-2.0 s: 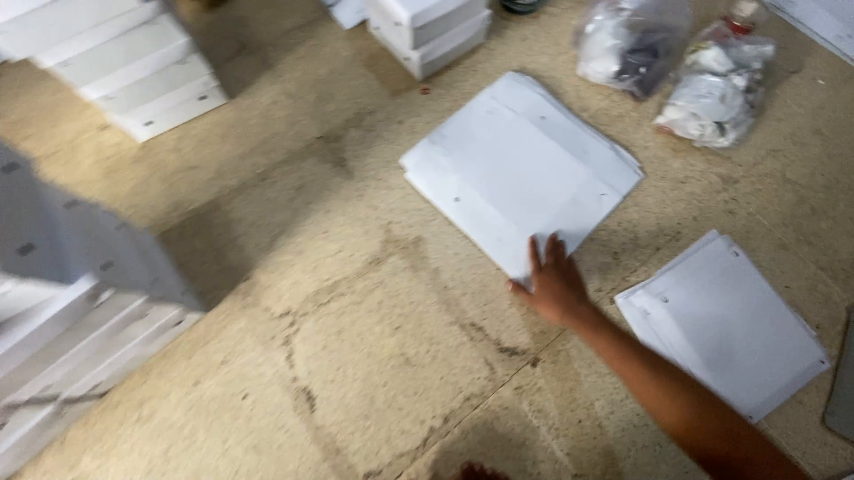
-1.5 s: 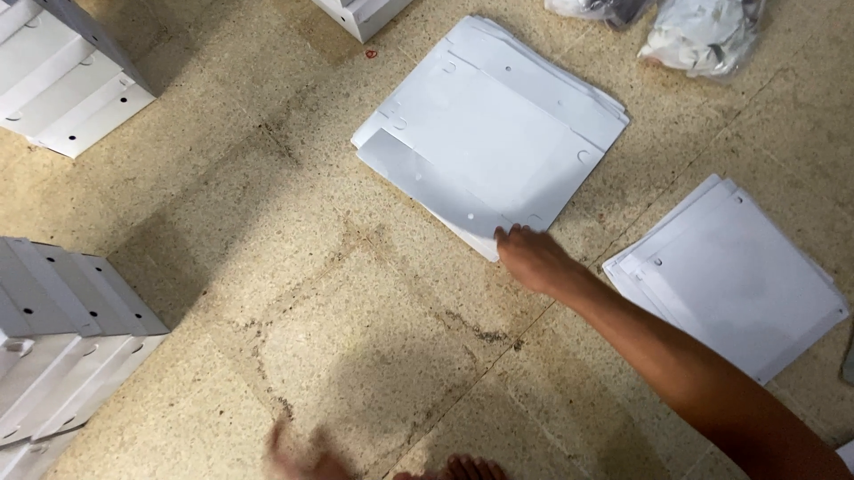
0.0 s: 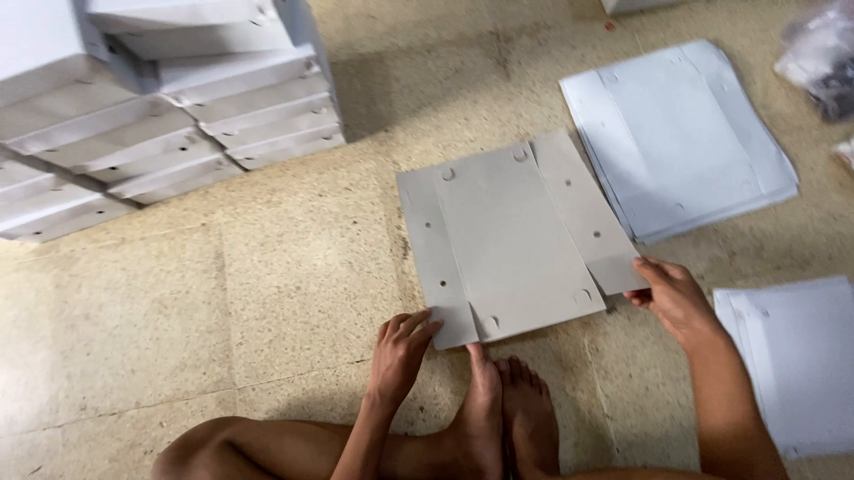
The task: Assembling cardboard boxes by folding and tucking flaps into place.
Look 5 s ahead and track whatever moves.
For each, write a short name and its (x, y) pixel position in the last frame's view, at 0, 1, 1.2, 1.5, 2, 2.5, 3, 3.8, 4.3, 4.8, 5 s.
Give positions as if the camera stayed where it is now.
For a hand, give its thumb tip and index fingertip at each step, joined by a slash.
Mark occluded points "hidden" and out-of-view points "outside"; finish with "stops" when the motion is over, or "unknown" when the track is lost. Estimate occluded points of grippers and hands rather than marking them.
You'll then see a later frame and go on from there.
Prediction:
deep cardboard box base: (514, 243) (456, 248) (445, 253) (431, 282) (411, 293) (409, 293) (406, 290) (392, 295) (408, 319) (398, 331) (397, 328)
left hand: (432, 338)/(439, 319) (430, 339)/(429, 322) (436, 350)/(442, 341) (465, 368)/(470, 349) (485, 343)/(477, 321) (467, 340)/(464, 329) (460, 338)/(463, 328) (460, 339)/(462, 328) (454, 353)/(454, 351) (459, 288)/(457, 278) (449, 290)/(442, 270)
right hand: (642, 263)/(630, 266) (531, 317)/(526, 290) (530, 312)/(540, 263) (507, 299)/(511, 271) (479, 336)/(476, 311) (481, 329)/(475, 327) (476, 339)/(473, 327) (470, 350)/(460, 334) (478, 316)/(481, 303) (480, 335)/(477, 314) (473, 334)/(472, 317)

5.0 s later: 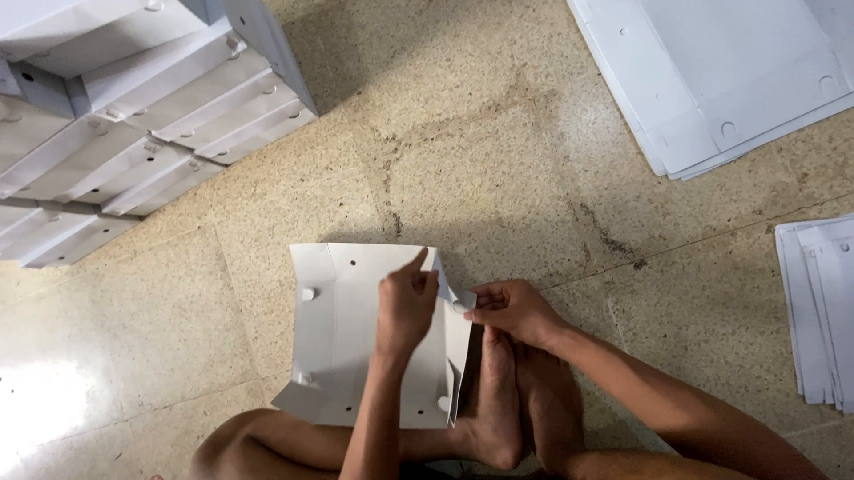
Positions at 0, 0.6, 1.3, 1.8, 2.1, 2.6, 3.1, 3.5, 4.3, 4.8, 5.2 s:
deep cardboard box base: (374, 333) (385, 346) (385, 344) (388, 341) (389, 338) (380, 337) (421, 298) (418, 307) (411, 311) (417, 319) (391, 329)
left hand: (430, 280)/(424, 255) (449, 311)/(452, 292) (451, 301)/(457, 288) (450, 296)/(459, 291) (455, 294)/(461, 287) (454, 317)/(460, 287) (417, 357)/(421, 320) (363, 259)/(380, 225) (359, 237)/(365, 217) (399, 247)/(388, 276) (421, 270)/(414, 276)
right hand: (467, 321)/(468, 297) (466, 298)/(464, 289) (465, 293)/(469, 287) (461, 298)/(471, 289) (462, 301)/(471, 287) (489, 306)/(466, 289) (494, 275)/(489, 254) (485, 277)/(476, 257) (470, 286)/(465, 276) (464, 300)/(466, 273) (472, 306)/(463, 291)

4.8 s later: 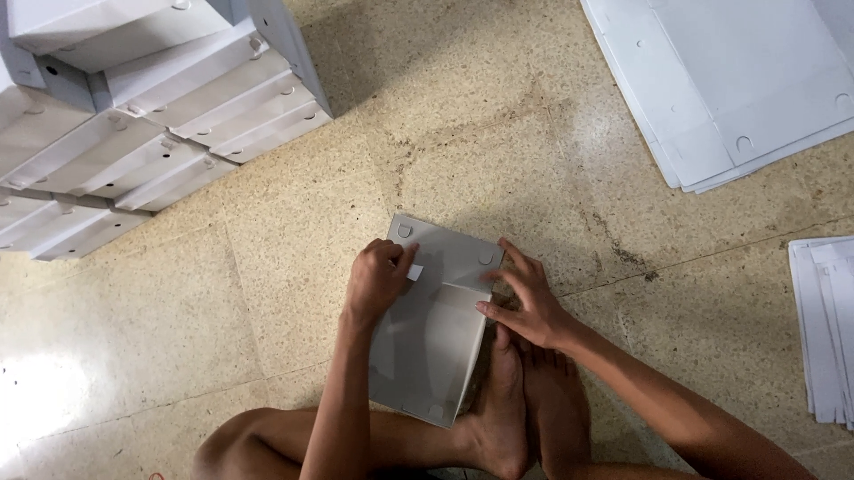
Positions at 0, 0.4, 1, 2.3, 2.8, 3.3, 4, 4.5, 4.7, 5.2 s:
deep cardboard box base: (430, 320) (403, 329) (399, 285) (400, 288) (396, 291) (410, 312) (409, 322) (414, 327) (415, 328) (408, 331)
left hand: (414, 248)/(402, 276) (436, 271)/(430, 276) (476, 298)/(469, 278) (473, 316)/(480, 301) (470, 314)/(472, 300) (464, 352)/(469, 351) (470, 297)/(477, 283) (475, 294)/(481, 289) (475, 292)/(479, 286) (480, 300)/(482, 292)
right hand: (477, 303)/(480, 276) (485, 309)/(475, 294) (486, 310)/(482, 303) (479, 307)/(481, 306) (484, 310)/(484, 301) (483, 293)/(483, 276) (486, 288)/(489, 272) (481, 294)/(495, 278) (483, 296)/(491, 278) (506, 307)/(495, 268)

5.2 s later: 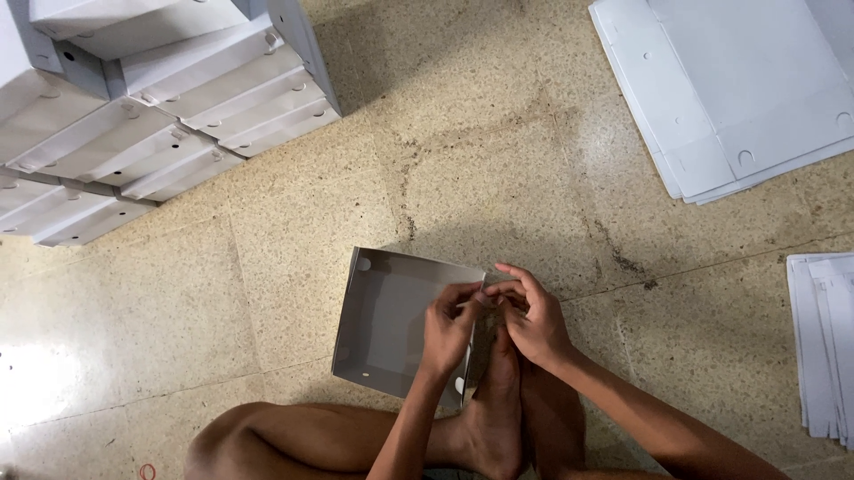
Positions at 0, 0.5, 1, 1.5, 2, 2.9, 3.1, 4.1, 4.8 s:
deep cardboard box base: (407, 324) (435, 247) (434, 245) (437, 238) (424, 231) hidden hidden (310, 235) (310, 235)
shallow cardboard box lid: (830, 347) (830, 347) (830, 347) (830, 347) (830, 347) outside outside (656, 198) (470, 226)
left hand: (480, 296)/(482, 288) (438, 322)/(437, 297) (423, 327)/(389, 291) (406, 312)/(378, 283) (387, 314)/(381, 302) (528, 311)/(516, 277) (650, 306)/(654, 264) (508, 278)/(492, 241) (428, 307)/(433, 292)
right hand: (505, 303)/(495, 264) (517, 304)/(508, 294) (509, 310)/(498, 275) (496, 308)/(483, 289) (533, 280)/(544, 230) (829, 322)/outside (838, 320)/outside (744, 225)/(724, 232) (572, 271)/(583, 250)

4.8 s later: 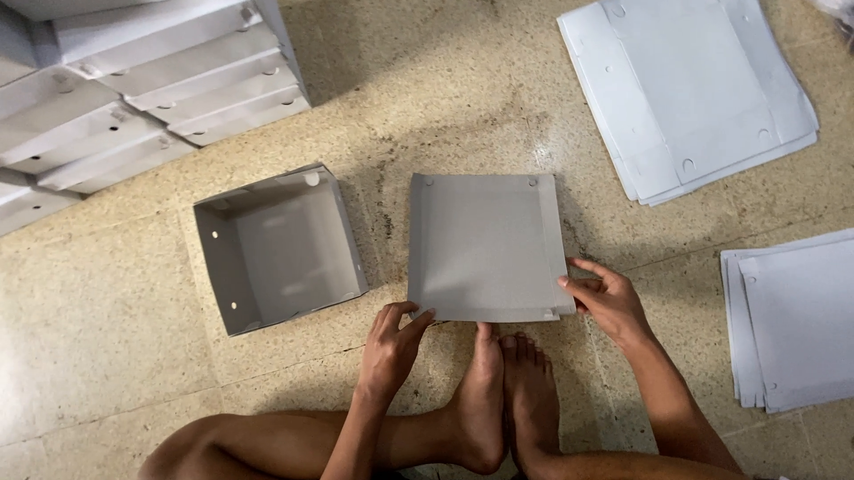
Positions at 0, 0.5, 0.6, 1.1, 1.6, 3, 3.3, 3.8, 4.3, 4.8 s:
shallow cardboard box lid: (486, 248) (543, 229) (549, 226) (543, 220) (554, 213) (554, 227) (542, 228) (516, 238) (552, 303) (584, 334)
left hand: (424, 325)/(431, 310) (456, 318)/(461, 305) (465, 314)/(473, 308) (450, 309)/(461, 307) (472, 308)/(465, 302) (540, 326)/(527, 300) (536, 326)/(526, 302) (521, 318)/(518, 297) (547, 394)/(553, 374) (527, 277)/(524, 273)
right hand: (564, 285)/(570, 264) (581, 271)/(589, 253) (581, 266)/(591, 250) (571, 271)/(580, 254) (554, 287)/(569, 255) (540, 316)/(538, 313) (534, 317)/(534, 317) (530, 322)/(531, 303) (553, 280)/(556, 251) (540, 305)/(541, 298)

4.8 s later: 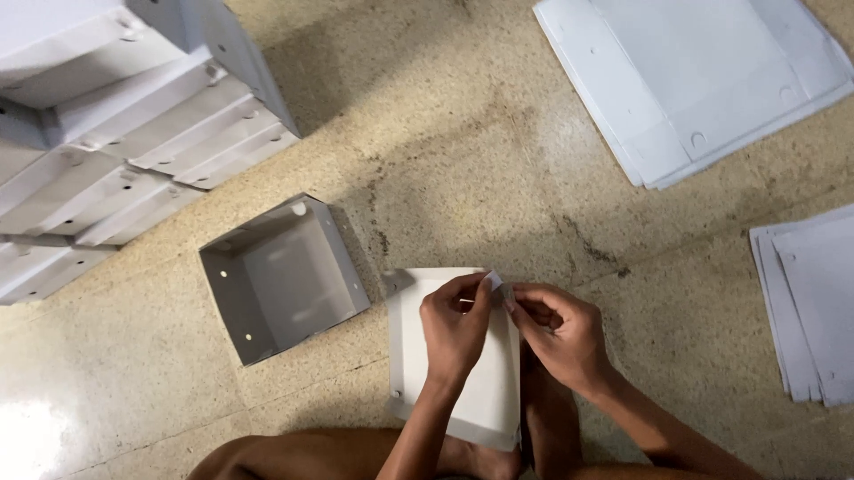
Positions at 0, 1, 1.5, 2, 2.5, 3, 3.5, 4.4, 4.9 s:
shallow cardboard box lid: (454, 357) (451, 353) (450, 354) (462, 335) (490, 300) (457, 356) (446, 373) (450, 379) (453, 379)
left hand: (489, 279)/(490, 275) (489, 293)/(492, 287) (483, 297)/(486, 284) (535, 319)/(535, 302) (518, 414)/(525, 391) (361, 297)/(368, 266) (353, 305)/(357, 293) (370, 312)/(367, 304) (360, 309)/(355, 291)
right hand: (508, 306)/(511, 297) (502, 300)/(499, 291) (505, 326)/(487, 294) (543, 304)/(540, 289) (569, 278)/(577, 224) (529, 301)/(519, 264) (515, 308)/(499, 284) (515, 302)/(496, 291) (516, 297)/(499, 285)

